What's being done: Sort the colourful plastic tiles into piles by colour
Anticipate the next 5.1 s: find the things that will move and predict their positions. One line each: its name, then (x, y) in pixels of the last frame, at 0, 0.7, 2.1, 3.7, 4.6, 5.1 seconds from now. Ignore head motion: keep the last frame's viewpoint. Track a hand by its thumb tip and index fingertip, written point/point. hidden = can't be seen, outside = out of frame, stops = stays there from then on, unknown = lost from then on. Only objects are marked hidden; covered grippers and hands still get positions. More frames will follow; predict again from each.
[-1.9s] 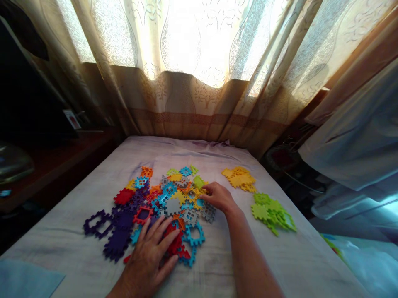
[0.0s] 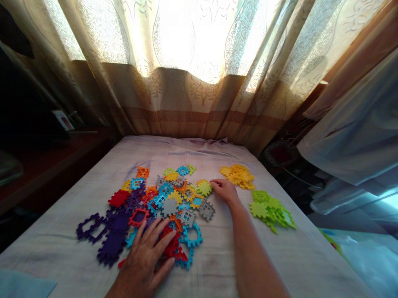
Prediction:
yellow plastic tile: (181, 185) (181, 185) (181, 185) (239, 173) hidden hidden
yellow square frame tile: (197, 201) (197, 201) (197, 201) (197, 201) (195, 203) (231, 172)
right hand: (212, 183)/(209, 183) (209, 187)/(209, 190) (202, 187)/(200, 188) (234, 177)/(235, 171) (196, 199)/(193, 198) (227, 174)/(228, 170)

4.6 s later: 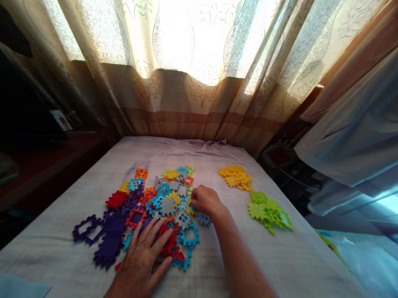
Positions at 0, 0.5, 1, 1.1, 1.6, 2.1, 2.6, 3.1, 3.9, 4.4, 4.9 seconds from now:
yellow square frame tile: (193, 204) (229, 174) hidden hidden hidden hidden hidden hidden hidden hidden hidden
solid yellow tile: (174, 199) (174, 199) (174, 199) (174, 199) (174, 199) (175, 196) (225, 171) (226, 171) hidden hidden hidden
solid yellow tile: (172, 175) (172, 175) (172, 175) (172, 175) (172, 175) (172, 175) (172, 175) (172, 175) (164, 174) (228, 167) (230, 171)
right hand: (195, 201)/(192, 200) (225, 176)/(226, 172) (230, 177)/(228, 172) (220, 177)/(217, 174) (174, 209)/(173, 193) (173, 201)/(176, 197) (227, 174)/(228, 169) (220, 176)/(217, 172) (168, 174)/(170, 176) (230, 166)/(233, 164) (201, 181)/(198, 179)

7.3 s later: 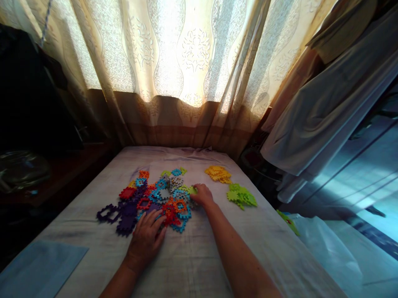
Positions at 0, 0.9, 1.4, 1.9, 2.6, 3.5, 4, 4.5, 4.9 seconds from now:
solid lime green tile: (193, 192) (233, 189) hidden hidden hidden hidden hidden hidden hidden
lime green lattice tile: (185, 190) (185, 190) (185, 190) (185, 189) (232, 189) hidden hidden hidden hidden
lime green frame tile: hidden hidden hidden hidden hidden hidden hidden (174, 187) (184, 182)
right hand: (192, 195)/(193, 187) (234, 186)/(232, 181) (189, 189)/(186, 187) (188, 189)/(186, 189) (236, 187)/(236, 188) (183, 188)/(178, 185) (176, 185)/(171, 182) (175, 189)/(172, 189) (183, 187)/(182, 187)

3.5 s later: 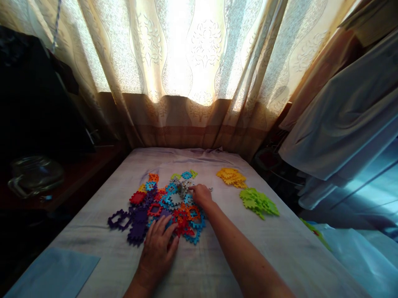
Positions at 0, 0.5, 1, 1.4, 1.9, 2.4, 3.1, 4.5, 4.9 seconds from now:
lime green frame tile: hidden hidden (185, 191) (195, 186) (230, 193) (243, 198) hidden hidden hidden
small lime green tile: (193, 174) (193, 174) (193, 174) (193, 174) (193, 174) (193, 174) (194, 173) (255, 192) hidden
right hand: (194, 192)/(189, 189) (187, 189)/(181, 186) (186, 193)/(183, 192) (195, 191)/(194, 191) (234, 194)/(231, 190) (245, 195)/(239, 190) (194, 178)/(193, 173) (255, 189)/(251, 188) (198, 183)/(194, 182)

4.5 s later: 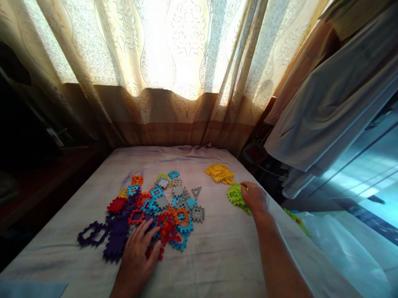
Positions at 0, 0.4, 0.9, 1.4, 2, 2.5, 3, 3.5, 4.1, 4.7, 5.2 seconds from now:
lime green square tile: (162, 178) (162, 178) (162, 178) (163, 177) (237, 191) (250, 195) (252, 196) hidden hidden hidden hidden
left hand: (156, 241)/(158, 229) (156, 242)/(158, 229) (155, 243)/(159, 230) (156, 243)/(160, 230) (155, 241)/(159, 230) (157, 242)/(160, 230) (141, 243)/(144, 230) (133, 232)/(131, 218) (130, 231)/(133, 220) stops
right hand: (243, 186)/(239, 184) (185, 184)/(182, 183) (164, 179)/(165, 176) (163, 178)/(163, 175) (235, 190)/(236, 188) (249, 195)/(247, 191) (248, 188)/(243, 185) (188, 195)/(188, 187) (166, 197)/(163, 197) (182, 185)/(182, 184) (176, 188)/(179, 187)

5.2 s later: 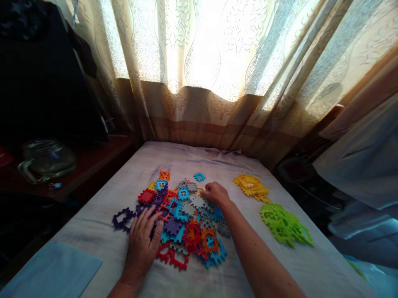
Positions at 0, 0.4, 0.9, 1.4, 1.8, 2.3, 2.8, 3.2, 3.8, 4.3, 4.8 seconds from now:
yellow open frame tile: (202, 192) (213, 186) (234, 182) (231, 181) (237, 179) hidden hidden hidden hidden hidden hidden
yellow toothed tile: (152, 186) (152, 186) (152, 186) (152, 186) (152, 186) (152, 186) (152, 186) (155, 185) (240, 179) hidden hidden
right hand: (203, 190)/(205, 190) (214, 185)/(214, 183) (244, 180)/(241, 179) (232, 181)/(230, 181) (237, 176)/(234, 175) (154, 190)/(152, 183) (159, 186)/(159, 181) (158, 186)/(158, 181) (245, 175)/(240, 170) (218, 214)/(221, 201) (181, 234)/(191, 207)

